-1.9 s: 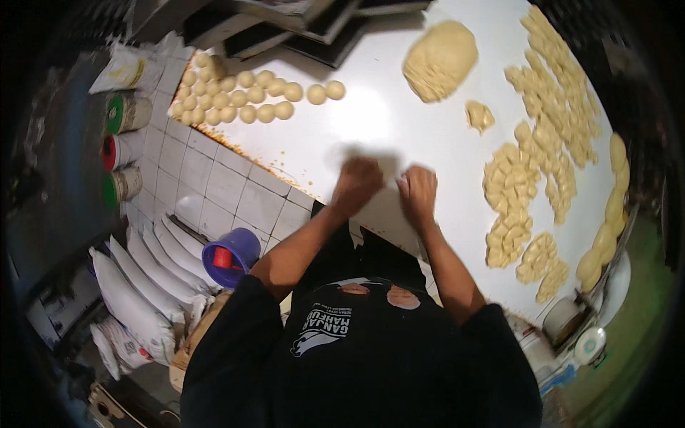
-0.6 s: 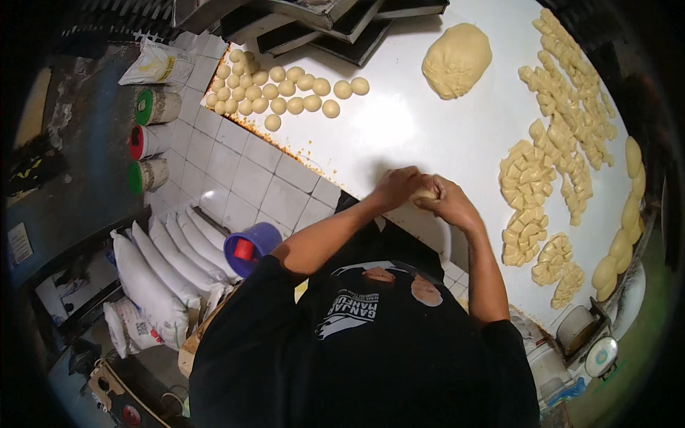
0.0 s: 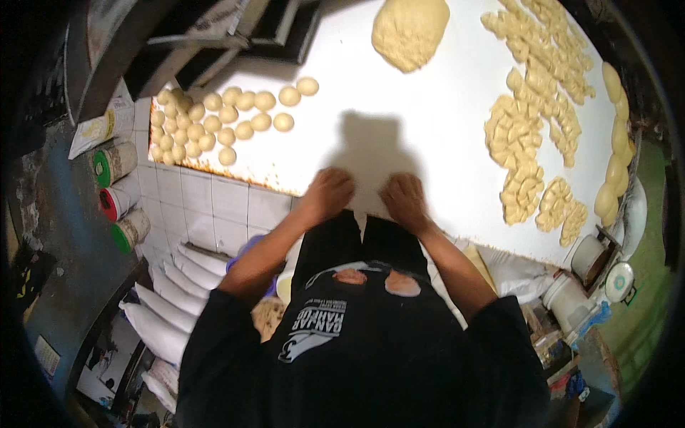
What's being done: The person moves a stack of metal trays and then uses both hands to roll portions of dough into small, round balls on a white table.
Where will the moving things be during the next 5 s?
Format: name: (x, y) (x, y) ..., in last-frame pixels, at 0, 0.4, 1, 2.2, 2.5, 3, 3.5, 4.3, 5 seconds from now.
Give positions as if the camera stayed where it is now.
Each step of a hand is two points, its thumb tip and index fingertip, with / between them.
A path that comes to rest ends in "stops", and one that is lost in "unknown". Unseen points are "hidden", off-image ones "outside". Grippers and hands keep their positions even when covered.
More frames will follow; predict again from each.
round dough ball: (401, 193) (417, 176) (416, 161) (415, 164) (304, 111) stops
round dough ball: (335, 186) (316, 166) hidden (337, 188) (330, 173) (357, 164) (303, 139) hidden hidden
left hand: (351, 183)/(344, 175) (341, 168)/(336, 163) (398, 44)/(390, 40) (350, 185)/(350, 175) (350, 183)/(345, 167) (303, 206)/(298, 193) (264, 203)/(257, 194) (297, 149)/(289, 129) (426, 200)/(425, 196)
right hand: (381, 187)/(391, 176) (390, 163)/(401, 157) (394, 153)/(405, 151) (402, 168)/(405, 155) (312, 131)/(325, 107) (334, 172)/(340, 162) (297, 146)/(302, 135) (429, 187)/(434, 180) (411, 228)/(413, 224)

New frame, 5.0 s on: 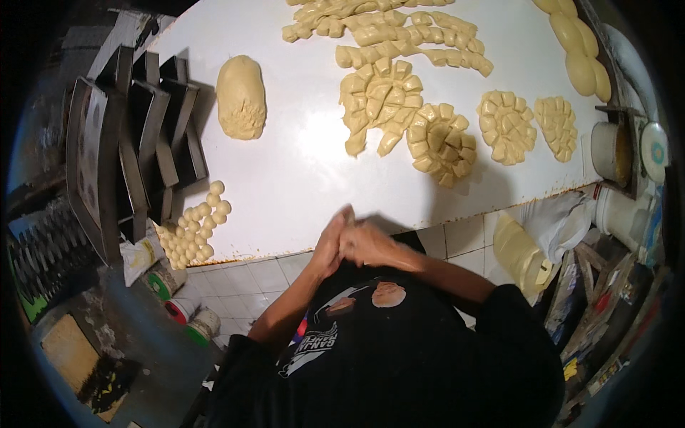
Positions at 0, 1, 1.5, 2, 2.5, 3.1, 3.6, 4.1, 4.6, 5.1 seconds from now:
round dough ball: hidden (331, 211) (342, 172) (343, 181) (322, 203) (318, 176) (314, 170) (231, 195) stops
round dough ball: hidden (293, 230) (266, 207) (270, 222) (274, 235) (286, 203) (264, 228) (241, 232) (221, 236) (221, 236)
left hand: (340, 217)/(353, 210) (312, 221)/(309, 213) (293, 204)/(284, 201) (237, 115)/(233, 114) (296, 235)/(288, 231) (299, 192)/(293, 195) (288, 221)/(283, 216) (243, 238)/(228, 226) (333, 183)/(328, 169) (278, 234)/(283, 233)
right hand: (346, 246)/(349, 241) (324, 201)/(328, 192) (327, 185)/(331, 179) (329, 183)/(336, 178) (312, 198)/(318, 188) (309, 181)/(315, 175) (314, 175)/(309, 161) (307, 211)/(309, 201) (351, 138)/(362, 122) (348, 126)/(358, 117)

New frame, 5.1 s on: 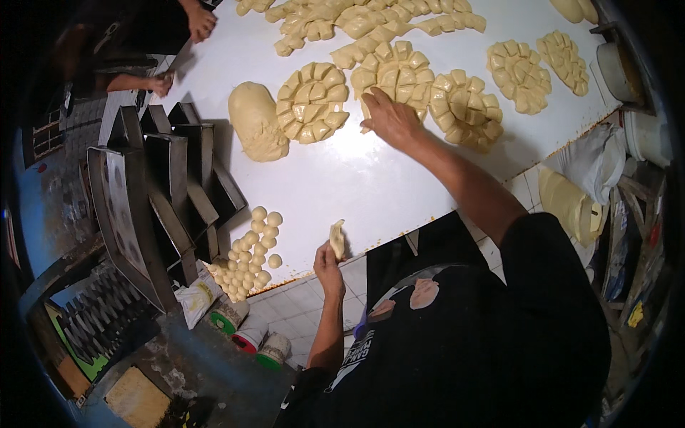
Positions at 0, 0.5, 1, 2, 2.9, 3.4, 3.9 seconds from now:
round dough ball: (337, 240) (348, 202) (345, 236) (351, 222) (337, 217) (335, 225) (329, 250)
round dough ball: (369, 108) (383, 131) (386, 200) (385, 189) (378, 176) (278, 199) (363, 193)
left hand: (330, 245)/(334, 243) (363, 204)/(356, 201) (358, 228)/(354, 228) (361, 211)/(355, 210) (346, 208)/(340, 204) (352, 228)/(331, 214) (340, 238)/(338, 235)
right hand: (366, 122)/(373, 110) (374, 143)/(378, 132) (377, 188)/(379, 182) (367, 192)/(370, 181) (374, 183)/(367, 174) (285, 202)/(278, 180) (353, 196)/(349, 183)

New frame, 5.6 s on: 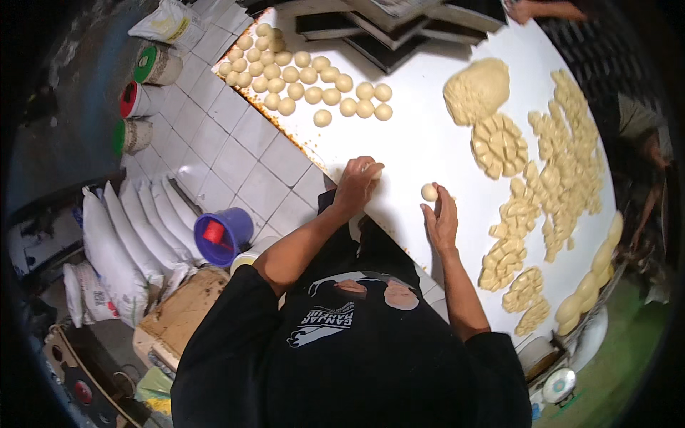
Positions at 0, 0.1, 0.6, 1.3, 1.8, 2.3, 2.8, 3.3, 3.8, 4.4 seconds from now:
round dough ball: (374, 171) (356, 159) (331, 144) (295, 123) stops
round dough ball: (429, 192) (422, 172) (378, 147) (308, 114) stops
round dough ball: hidden hidden hidden hidden (375, 184) (386, 154) (384, 186) (374, 156) (377, 178) (380, 180)
round dough ball: hidden hidden hidden hidden (492, 207) (442, 209) (415, 207) (440, 207) (429, 212) (415, 219)
left hand: (376, 182)/(381, 165) (359, 165)/(361, 148) (313, 144)/(300, 115) (442, 215)/(449, 198) (380, 175)/(382, 175) (391, 176)/(397, 163) (397, 192)/(396, 184) (389, 172)/(388, 166) (389, 186)/(391, 176) (398, 179)/(397, 174)
right hand: (428, 205)/(438, 185) (416, 183)/(425, 161) (372, 149)/(377, 144) (505, 188)/(505, 184) (481, 201)/(497, 196) (433, 193)/(440, 192) (412, 190)/(423, 190) (423, 199)/(432, 199) (483, 120)/(489, 117) (410, 199)/(423, 195)

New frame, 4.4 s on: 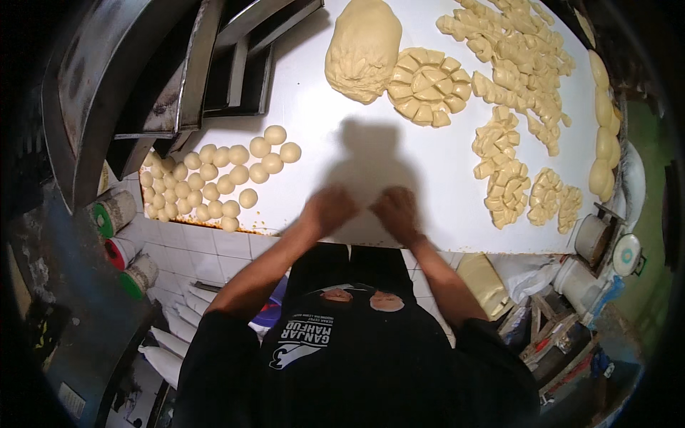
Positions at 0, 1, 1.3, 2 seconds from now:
round dough ball: (334, 205) (339, 205) (355, 194) (302, 202)
round dough ball: (394, 204) (415, 175) (314, 125) (298, 124)
left hand: (349, 192)/(344, 187) (358, 203)/(354, 194) (360, 201)/(355, 184) (324, 196)/(308, 180)
right hand: (375, 195)/(384, 183) (398, 180)/(399, 168) (311, 141)/(321, 113) (343, 167)/(354, 159)

